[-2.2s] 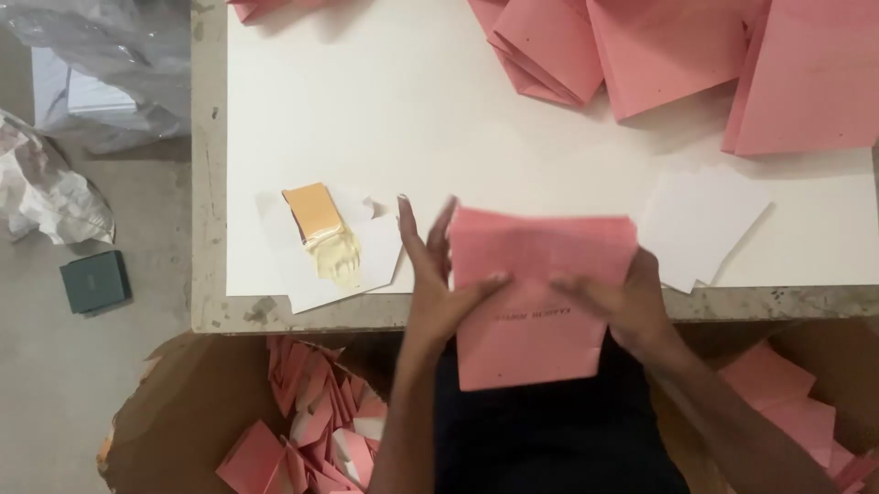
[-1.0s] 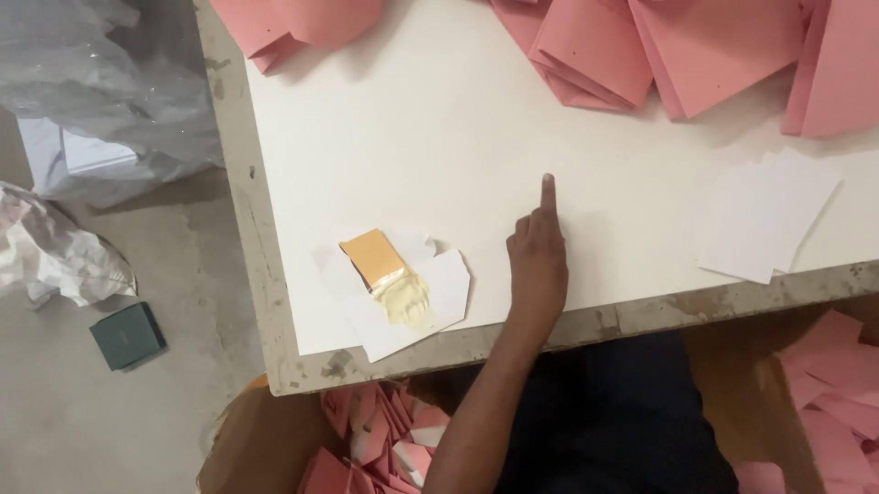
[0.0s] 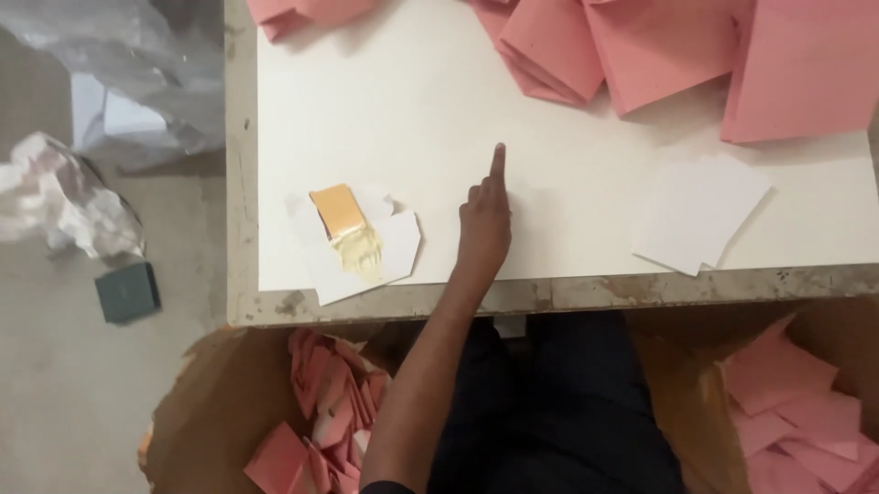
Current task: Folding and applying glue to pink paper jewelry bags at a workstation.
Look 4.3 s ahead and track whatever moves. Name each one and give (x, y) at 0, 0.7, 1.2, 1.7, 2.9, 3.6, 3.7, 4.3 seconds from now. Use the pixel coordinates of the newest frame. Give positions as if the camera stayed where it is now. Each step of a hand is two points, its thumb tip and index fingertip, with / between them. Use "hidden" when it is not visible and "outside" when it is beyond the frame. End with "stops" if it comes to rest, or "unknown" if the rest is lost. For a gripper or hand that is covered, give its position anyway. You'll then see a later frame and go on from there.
pink paper bag with folded bottom flaps: (662, 44) (662, 44) (604, 97) (539, 234) (540, 258) (535, 223) (536, 222) (548, 222)
left hand: (498, 202)/(495, 144) (492, 213)/(483, 151) (487, 209)/(455, 154) (517, 199)/(465, 164) (518, 235)/(506, 209) (398, 267)/(371, 249) (398, 267)/(369, 249) (389, 270)/(371, 259)

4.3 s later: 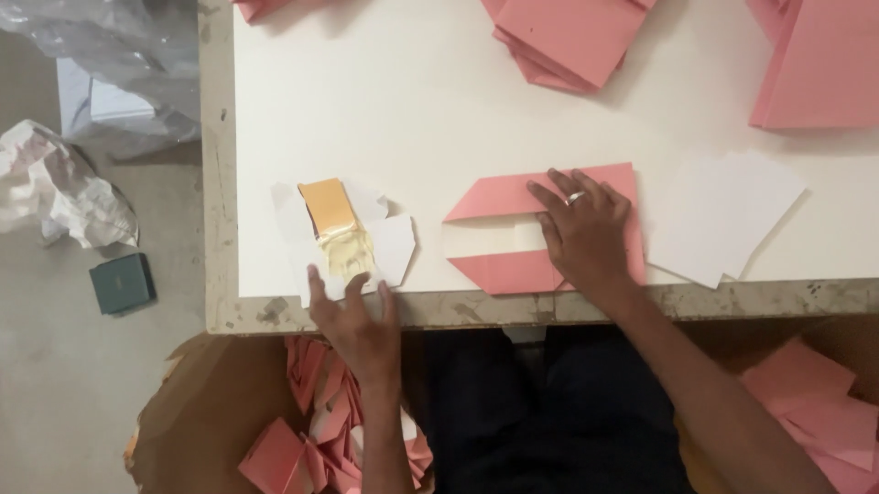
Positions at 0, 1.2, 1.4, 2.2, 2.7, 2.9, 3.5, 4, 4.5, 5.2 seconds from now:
pink paper bag with folded bottom flaps: (552, 231) (542, 222) (542, 220) (541, 221) (548, 218) (538, 214) (546, 215) (539, 213) stops
white rectangular card insert: (747, 211) (763, 196) (773, 190) (523, 193) (509, 262) (504, 250) (516, 232) (513, 226) (514, 229) (507, 224)
left hand: (383, 283)/(363, 272) (518, 239)/(476, 196) (517, 237)/(474, 196) (516, 242)/(440, 195) (517, 284)/(524, 276) (521, 275)/(530, 256) (528, 245)/(548, 217) (515, 241)/(531, 203) (526, 275)/(460, 214) (506, 263)/(493, 221)
right hand: (543, 220)/(533, 188) (760, 210)/(817, 186) (792, 213)/(804, 212) (556, 182)/(555, 187) (574, 191)/(571, 179) (593, 183)/(591, 168) (556, 197)/(552, 173) (523, 200)/(525, 162) (518, 213)/(523, 167) (518, 215)/(524, 169)

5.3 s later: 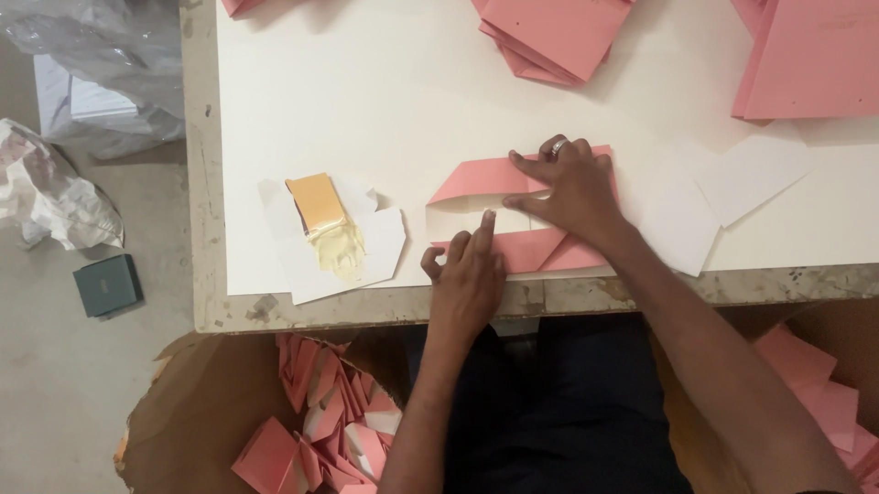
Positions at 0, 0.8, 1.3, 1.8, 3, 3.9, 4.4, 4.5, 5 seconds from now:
left hand: (497, 257)/(484, 216) (499, 256)/(494, 219) (499, 253)/(495, 216) (501, 257)/(492, 223) (437, 198)/(459, 181) (438, 195)/(460, 179) (421, 208)/(442, 198) (421, 204)/(446, 190) (420, 200)/(444, 194)
right hand: (507, 210)/(514, 162) (503, 205)/(519, 159) (521, 192)/(520, 157) (506, 206)/(501, 165) (502, 214)/(480, 186) stops

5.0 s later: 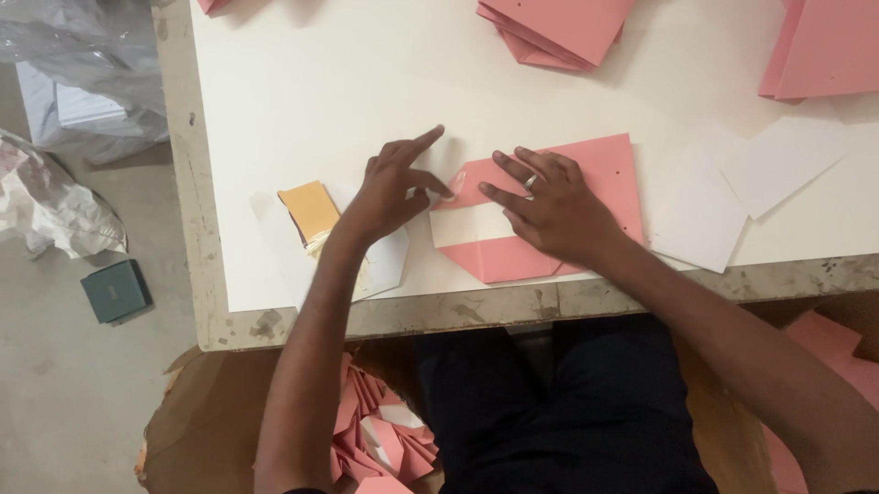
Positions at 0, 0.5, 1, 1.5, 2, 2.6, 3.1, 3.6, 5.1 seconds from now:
left hand: (419, 201)/(445, 193) (421, 196)/(452, 185) (413, 250)/(435, 223) (411, 251)/(439, 225) (410, 247)/(436, 225) (449, 286)/(450, 246) (452, 285)/(458, 258) (460, 285)/(445, 259) (540, 206)/(549, 178)
right hand: (509, 215)/(483, 185) (510, 216)/(485, 186) (501, 229)/(484, 187) (502, 227)/(484, 185) (502, 228)/(483, 185) (493, 249)/(486, 181) (493, 250)/(486, 181) (496, 250)/(494, 180) (551, 250)/(549, 231)

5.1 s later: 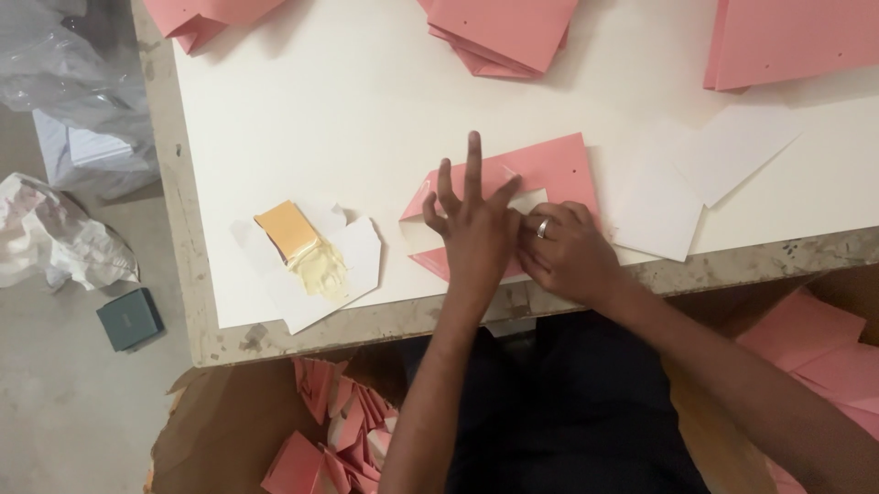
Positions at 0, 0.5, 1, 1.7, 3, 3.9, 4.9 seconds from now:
left hand: (506, 213)/(512, 186) (508, 207)/(516, 195) (519, 242)/(527, 243) (510, 248)/(529, 242) (456, 250)/(470, 224) (471, 261)/(435, 217) (473, 262)/(436, 210)
right hand: (519, 254)/(516, 236) (528, 244)/(520, 222) (543, 220)/(518, 212) (542, 220)/(520, 211) (547, 217)/(518, 212) (534, 220)/(511, 213) (529, 231)/(500, 218)

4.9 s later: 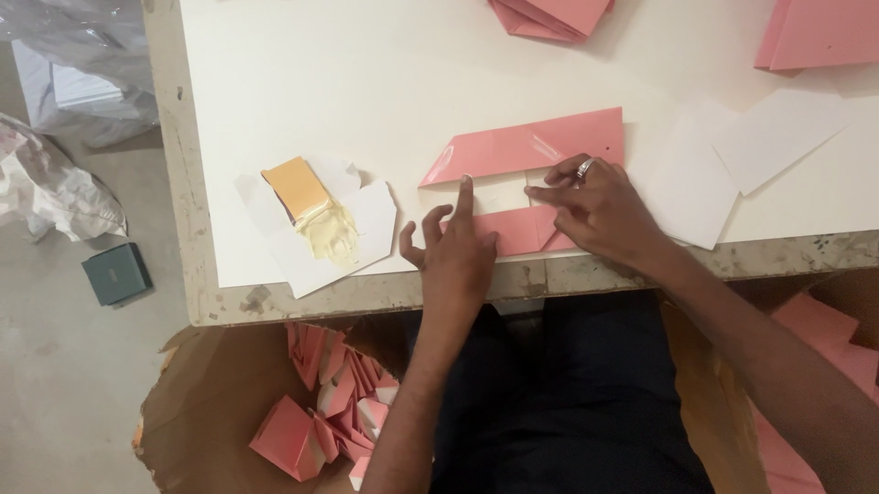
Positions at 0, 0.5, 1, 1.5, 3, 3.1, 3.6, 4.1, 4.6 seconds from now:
left hand: (495, 242)/(461, 185) (498, 241)/(454, 184) (494, 237)/(475, 166) (482, 229)/(479, 161) (503, 227)/(507, 143) (504, 228)/(510, 147) (505, 228)/(502, 132) (503, 239)/(466, 140) (493, 249)/(398, 224)
right hand: (557, 213)/(527, 197) (560, 212)/(531, 194) (557, 217)/(539, 198) (521, 196)/(568, 137) (534, 203)/(551, 156) (531, 207)/(548, 152) (536, 220)/(543, 147) (525, 221)/(520, 173) (529, 225)/(509, 169)

